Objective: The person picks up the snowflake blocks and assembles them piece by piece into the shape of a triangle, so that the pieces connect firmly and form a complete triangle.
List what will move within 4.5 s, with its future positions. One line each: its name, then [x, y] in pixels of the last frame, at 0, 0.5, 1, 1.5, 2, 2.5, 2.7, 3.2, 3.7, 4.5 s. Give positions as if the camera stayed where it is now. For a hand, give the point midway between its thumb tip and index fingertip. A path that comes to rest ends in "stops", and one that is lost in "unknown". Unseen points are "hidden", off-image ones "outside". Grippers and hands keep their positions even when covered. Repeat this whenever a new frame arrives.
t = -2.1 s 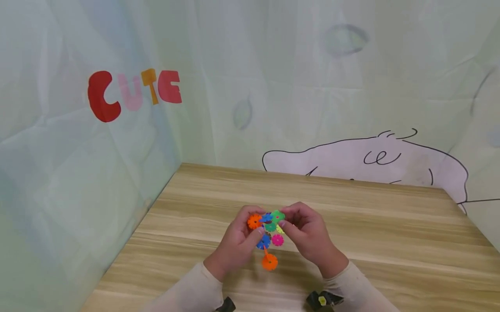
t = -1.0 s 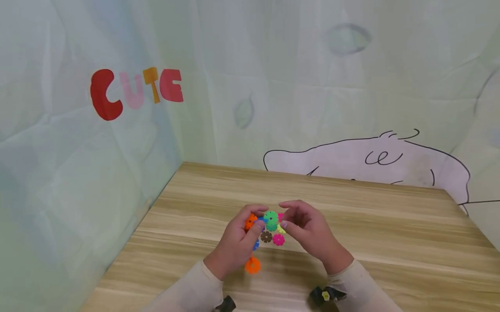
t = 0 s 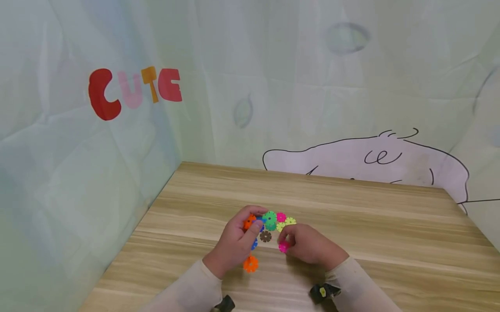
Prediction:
pink snowflake block: [284, 247] [286, 248] [282, 227] [283, 218] [283, 222] [283, 220] [282, 222] [279, 217] stops
yellow snowflake block: [290, 221] [290, 221] [290, 221] [290, 221] [290, 221] [290, 221] [290, 221] [290, 221] [291, 223] [297, 237]
right hand: [274, 247] [275, 248] [269, 226] [272, 216] [270, 221] [269, 220] [269, 221] [280, 209] [281, 226] [292, 238]

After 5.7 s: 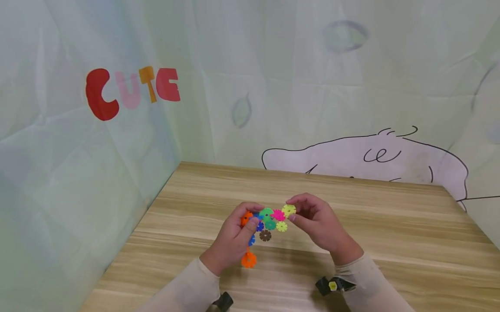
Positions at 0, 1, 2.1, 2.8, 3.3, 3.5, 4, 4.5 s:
yellow snowflake block: [289, 211] [281, 209] [282, 210] [282, 209] [279, 208] [280, 208] [280, 210] [280, 213]
yellow snowflake block: [281, 226] [281, 226] [288, 238] [293, 238] [291, 215] [292, 211] [293, 210] [293, 214]
right hand: [278, 209] [276, 212] [278, 240] [281, 239] [278, 214] [279, 210] [281, 211] [281, 215]

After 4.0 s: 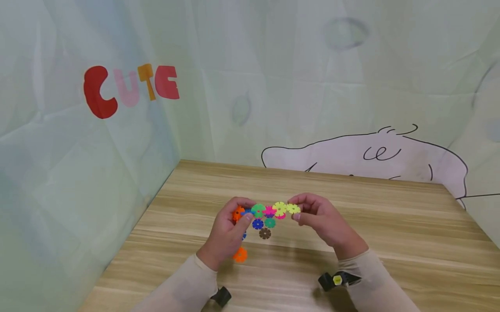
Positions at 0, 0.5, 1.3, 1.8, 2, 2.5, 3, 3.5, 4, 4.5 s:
multicolored snowflake block assembly: [248, 212] [248, 213] [251, 215] [251, 213] [254, 214] [257, 215] [257, 214] [246, 228] [246, 233] [248, 238]
pink snowflake block: [269, 211] [269, 212] [271, 215] [271, 212] [275, 214] [279, 214] [276, 218] [265, 230] [265, 238] [266, 245]
yellow snowflake block: [280, 209] [279, 211] [282, 214] [281, 210] [285, 214] [289, 215] [288, 218] [280, 230] [273, 244] [275, 249]
yellow snowflake block: [293, 209] [292, 213] [292, 215] [293, 211] [294, 212] [298, 217] hidden hidden hidden [284, 254]
left hand: [245, 208] [245, 209] [247, 212] [247, 207] [248, 207] [244, 202] [241, 201] [234, 195] [236, 194] [241, 198]
right hand: [281, 209] [281, 213] [279, 215] [273, 207] [266, 214] [267, 213] [265, 214] [256, 227] [256, 233] [260, 229]

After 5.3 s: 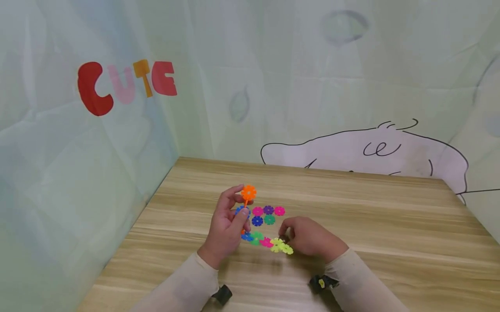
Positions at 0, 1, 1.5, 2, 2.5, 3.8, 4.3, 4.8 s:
multicolored snowflake block assembly: [247, 237] [249, 242] [252, 247] [252, 249] [250, 241] [249, 240] [249, 241] [251, 245]
pink snowflake block: [266, 243] [268, 249] [270, 257] [269, 257] [268, 247] [268, 247] [270, 248] [271, 253]
yellow snowflake block: [277, 245] [278, 254] [280, 261] [278, 261] [279, 249] [279, 250] [280, 250] [282, 256]
yellow snowflake block: [287, 250] [288, 259] [289, 267] [287, 267] [289, 253] [289, 254] [291, 254] [293, 261]
brown snowflake block: [284, 237] [279, 208] [274, 208] [273, 210] [264, 202] [263, 202] [261, 202] [263, 206]
pink snowflake block: [280, 211] [280, 211] [280, 211] [280, 211] [280, 211] [290, 238] [282, 217] [277, 207]
left hand: [237, 197] [245, 201] [252, 208] [254, 211] [245, 201] [242, 200] [240, 200] [241, 204]
right hand: [275, 240] [269, 207] [265, 208] [262, 212] [274, 209] [281, 238] [271, 216] [267, 207]

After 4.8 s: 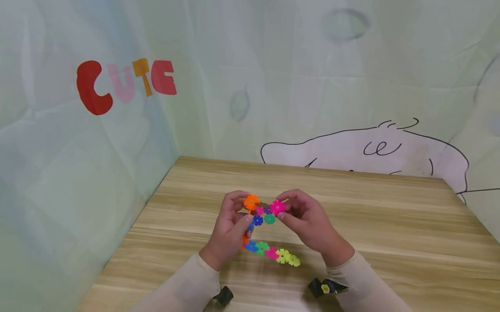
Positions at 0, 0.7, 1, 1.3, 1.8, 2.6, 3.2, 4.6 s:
multicolored snowflake block assembly: [252, 245] [253, 249] [255, 253] [255, 257] [254, 256] [251, 251] [251, 251] [247, 246]
yellow snowflake block: [283, 256] [286, 257] [288, 256] [288, 260] [287, 258] [283, 252] [282, 251] [280, 245]
yellow snowflake block: [294, 261] [297, 261] [299, 258] [299, 261] [299, 259] [295, 253] [293, 252] [291, 246]
brown snowflake block: [264, 205] [263, 208] [261, 211] [259, 214] [257, 213] hidden hidden hidden
pink snowflake block: [278, 207] [276, 210] [274, 212] [270, 216] [268, 214] [262, 209] [261, 208] [257, 203]
teal green snowflake block: [270, 218] [270, 218] [270, 218] [270, 218] [270, 218] [270, 218] [271, 224] [273, 203]
left hand: [241, 204] [241, 206] [242, 209] [249, 211] [250, 210] [244, 205] [243, 204] [239, 200]
right hand: [268, 207] [266, 210] [263, 212] [260, 216] [258, 213] [262, 218] [261, 225] [263, 204]

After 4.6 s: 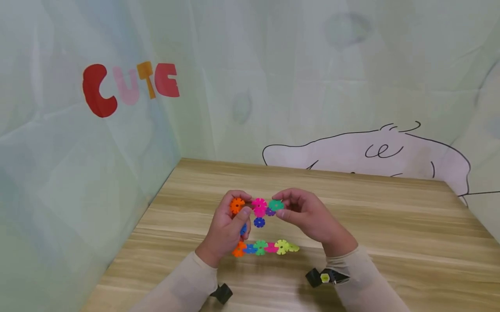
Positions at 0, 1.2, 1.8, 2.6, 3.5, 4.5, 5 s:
purple snowflake block: [270, 211] [270, 211] [270, 211] [270, 211] [280, 211] [281, 206] [279, 207]

